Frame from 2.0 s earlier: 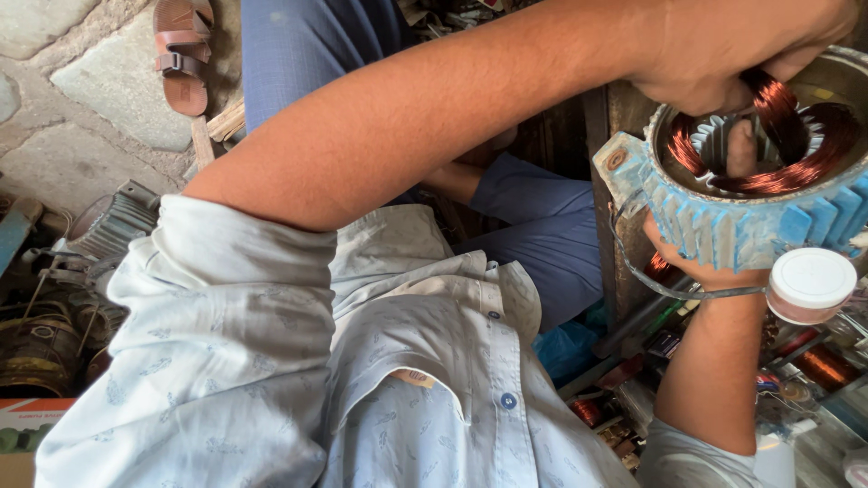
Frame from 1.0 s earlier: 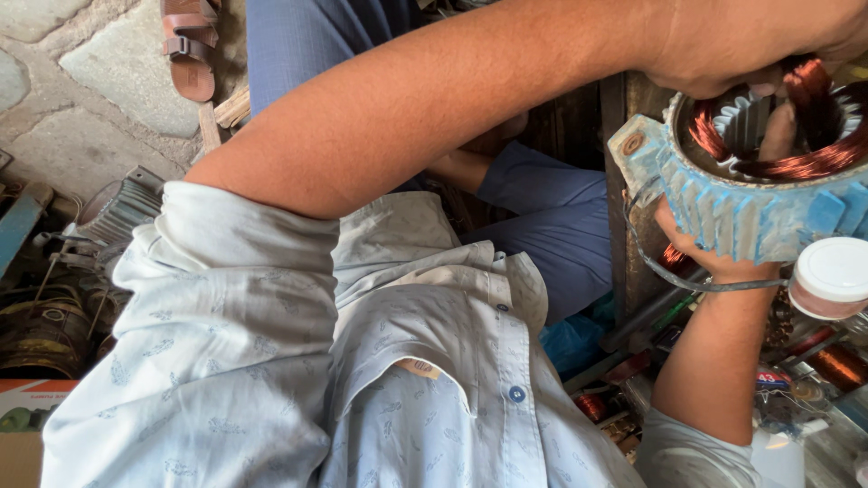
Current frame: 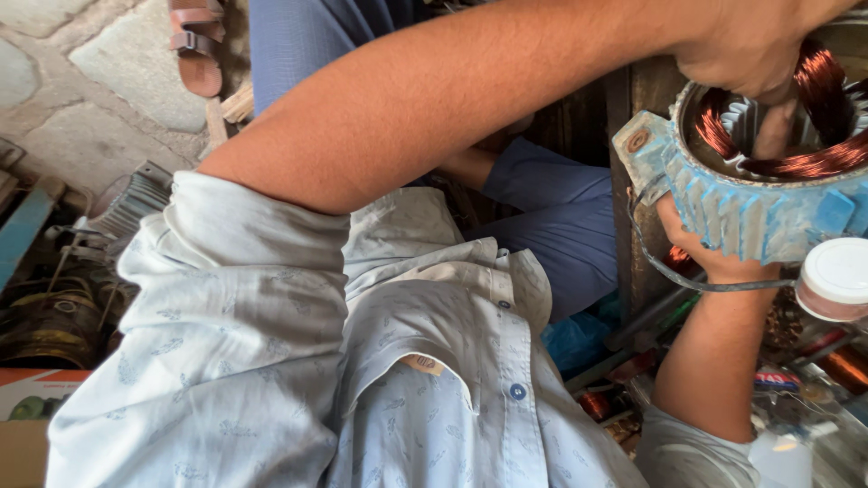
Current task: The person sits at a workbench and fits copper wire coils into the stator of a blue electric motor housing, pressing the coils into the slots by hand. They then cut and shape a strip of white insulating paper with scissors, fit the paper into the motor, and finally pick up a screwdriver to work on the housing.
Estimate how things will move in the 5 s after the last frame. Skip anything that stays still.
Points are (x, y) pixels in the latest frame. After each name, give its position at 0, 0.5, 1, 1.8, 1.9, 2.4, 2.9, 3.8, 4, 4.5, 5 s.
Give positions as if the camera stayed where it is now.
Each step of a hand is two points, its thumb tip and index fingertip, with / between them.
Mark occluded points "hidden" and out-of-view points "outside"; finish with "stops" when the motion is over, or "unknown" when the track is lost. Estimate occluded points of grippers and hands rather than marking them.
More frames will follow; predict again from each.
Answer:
blue electric motor housing: (776, 169) (726, 152) (716, 76) (726, 116) (707, 121) (690, 111) (658, 90) (661, 117) (682, 100) (685, 85) (687, 73)
left hand: (792, 94)/outside (726, 43)/outside (674, 23)/outside (685, 51)/outside (674, 45)/outside (690, 93)/(742, 20) (650, 45)/(680, 21) (660, 71)/outside (670, 55)/outside (703, 20)/outside (685, 8)/outside
right hand: (662, 190)/(696, 152) (656, 171)/(689, 146) (669, 88)/(701, 67) (670, 163)/(699, 154) (693, 176)/(742, 169) (712, 127)/(743, 103) (675, 116)/(698, 101) (667, 121)/(694, 110) (661, 89)/(684, 80) (668, 82)/(691, 70) (679, 80)/(702, 65)

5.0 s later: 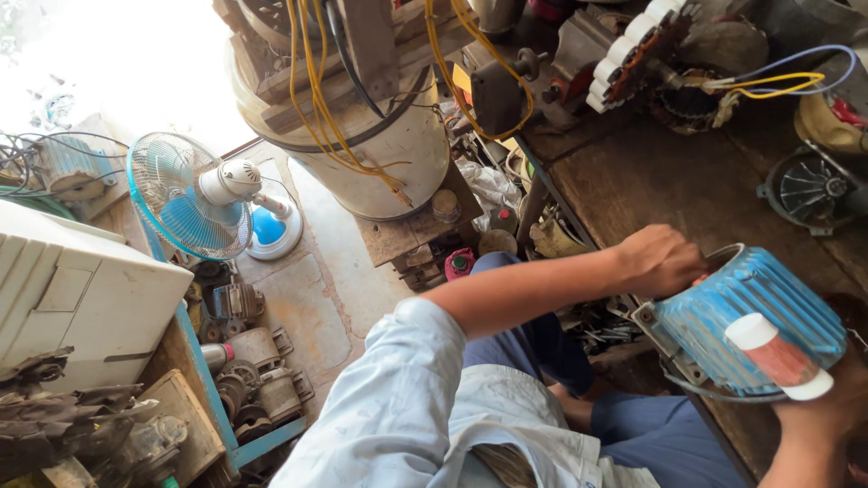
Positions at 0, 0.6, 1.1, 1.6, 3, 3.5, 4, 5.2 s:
blue electric motor housing: (746, 325) (745, 322) (744, 324) (711, 286) (678, 280) stops
left hand: (699, 280)/(690, 275) (703, 284)/(705, 245) (701, 277)/(719, 258) (712, 252)/(739, 218) unknown
right hand: (767, 344)/(787, 335) (766, 338)/(783, 325) (769, 331)/(783, 316) (747, 328)/(768, 301) unknown

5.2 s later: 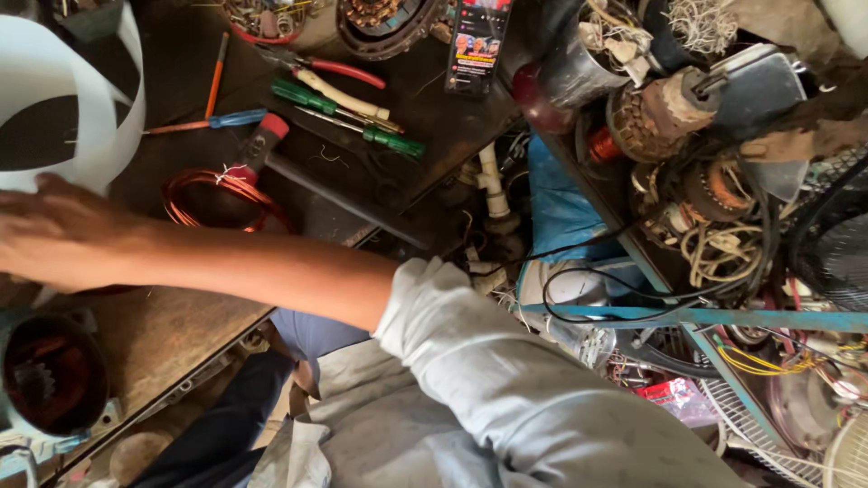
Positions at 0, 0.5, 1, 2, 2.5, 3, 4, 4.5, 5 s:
blue electric motor housing: (41, 380) (41, 380) outside outside stops
long white insulating paper strip: (81, 95) (51, 135) (121, 177) (261, 260) (198, 308) (233, 291) (353, 99) (120, 115) (92, 57)
right hand: (9, 257)/outside (66, 288)/(20, 280) unknown

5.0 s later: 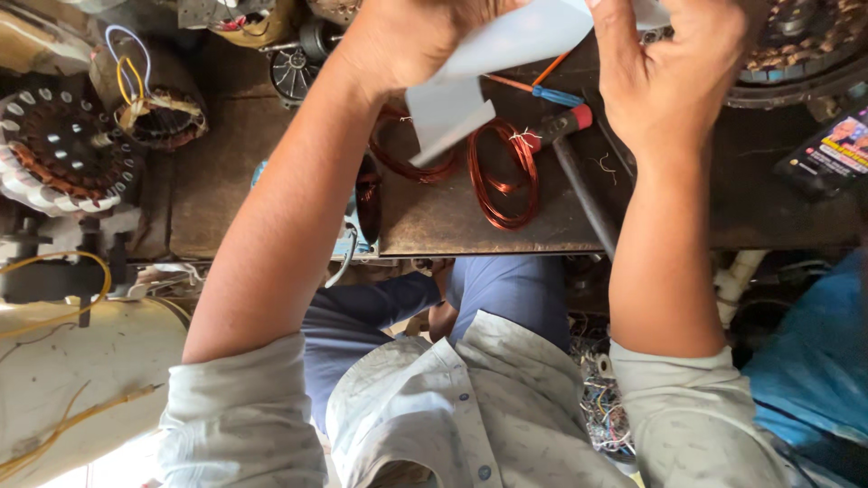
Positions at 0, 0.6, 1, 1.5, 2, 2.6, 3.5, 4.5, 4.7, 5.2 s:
blue electric motor housing: (355, 206) (355, 206) (355, 206) (355, 206) (355, 206) (355, 206) (355, 206) (355, 206) (355, 206) (300, 206)
long white insulating paper strip: (509, 47) (489, 64) (531, 53) (539, 96) (505, 111) (508, 237) (395, 287) (505, 188) (458, 202) (421, 205)
left hand: (508, 41)/(531, 26) (490, 28)/(494, 16) (498, 28)/(502, 28) (503, 88)/(510, 79) (470, 104)/(481, 84) (463, 148)/(471, 138) (453, 184)/(453, 170) (186, 159)/(171, 144) (188, 232)/(175, 220) (256, 211)/(249, 192)
right hand: outside (566, 25)/(563, 20) (533, 137)/(646, 103) (571, 82)/(580, 59) (536, 108)/(536, 86) (519, 138)/(532, 118) (496, 146)/(514, 126) (469, 183)/(468, 174) (427, 203)/(425, 198) (368, 206)/(365, 220)

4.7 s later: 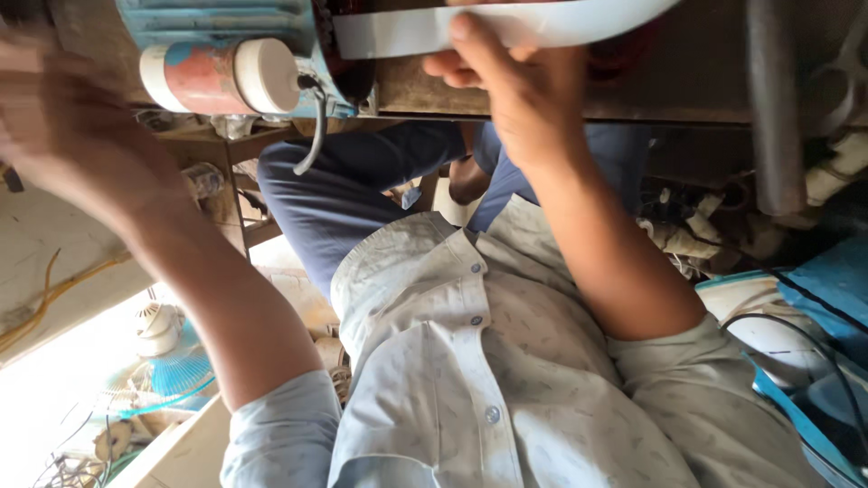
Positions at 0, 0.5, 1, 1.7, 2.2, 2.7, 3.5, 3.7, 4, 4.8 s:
blue electric motor housing: (244, 38) (232, 34) (218, 20) (211, 10) outside outside outside outside outside (211, 5)
long white insulating paper strip: (522, 24) (450, 14) outside outside outside outside outside outside outside outside
left hand: (76, 67)/(49, 42) (182, 25)/outside (192, 4)/outside (184, 0)/outside outside outside outside outside outside (490, 88)/(494, 58)
right hand: (466, 25)/(463, 13) (363, 23)/(360, 51) (336, 12)/(349, 12) (349, 52)/(356, 12) (386, 129)/(392, 92) (446, 68)/(439, 46) (504, 58)/(500, 40) (484, 51)/(471, 23) (487, 85)/(469, 57) (541, 109)/outside

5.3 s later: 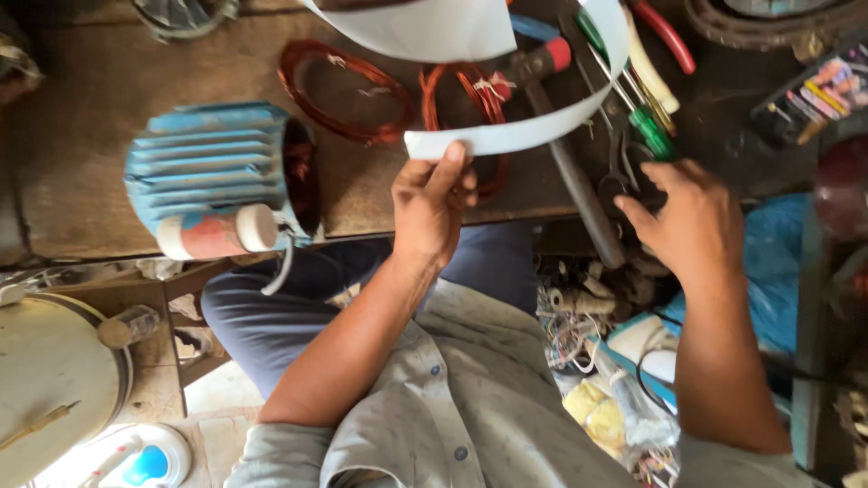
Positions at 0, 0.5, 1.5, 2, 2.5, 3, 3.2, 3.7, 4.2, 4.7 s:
long white insulating paper strip: (556, 125) (560, 116) (558, 138) (552, 134) (543, 130) (530, 158) stops
metal scissors: (617, 152) (650, 179) (517, 213) (516, 213) (517, 209) (530, 213) (515, 226) (506, 245) (479, 233) (478, 227)
small white paper piece: hidden hidden hidden hidden hidden (480, 117) (475, 139) (463, 164) (472, 148) (470, 159)
left hand: (454, 152)/(461, 154) (481, 127)/(486, 139) (504, 140)/(512, 149) (519, 136)/(524, 152) (518, 134)/(521, 152) (488, 131)/(492, 130) (478, 149)/(473, 163) (465, 184)/(452, 156) (464, 161)/(460, 135) (465, 163)/(462, 145)
right hand: (623, 200)/(646, 167) (647, 208)/(664, 207) (503, 296)/(505, 268) (503, 282)/(510, 265) (503, 274)/(511, 264) (519, 275)/(522, 268) (515, 297)/(520, 290) (502, 325)/(503, 309) (478, 320)/(486, 301) (473, 319)/(488, 305)

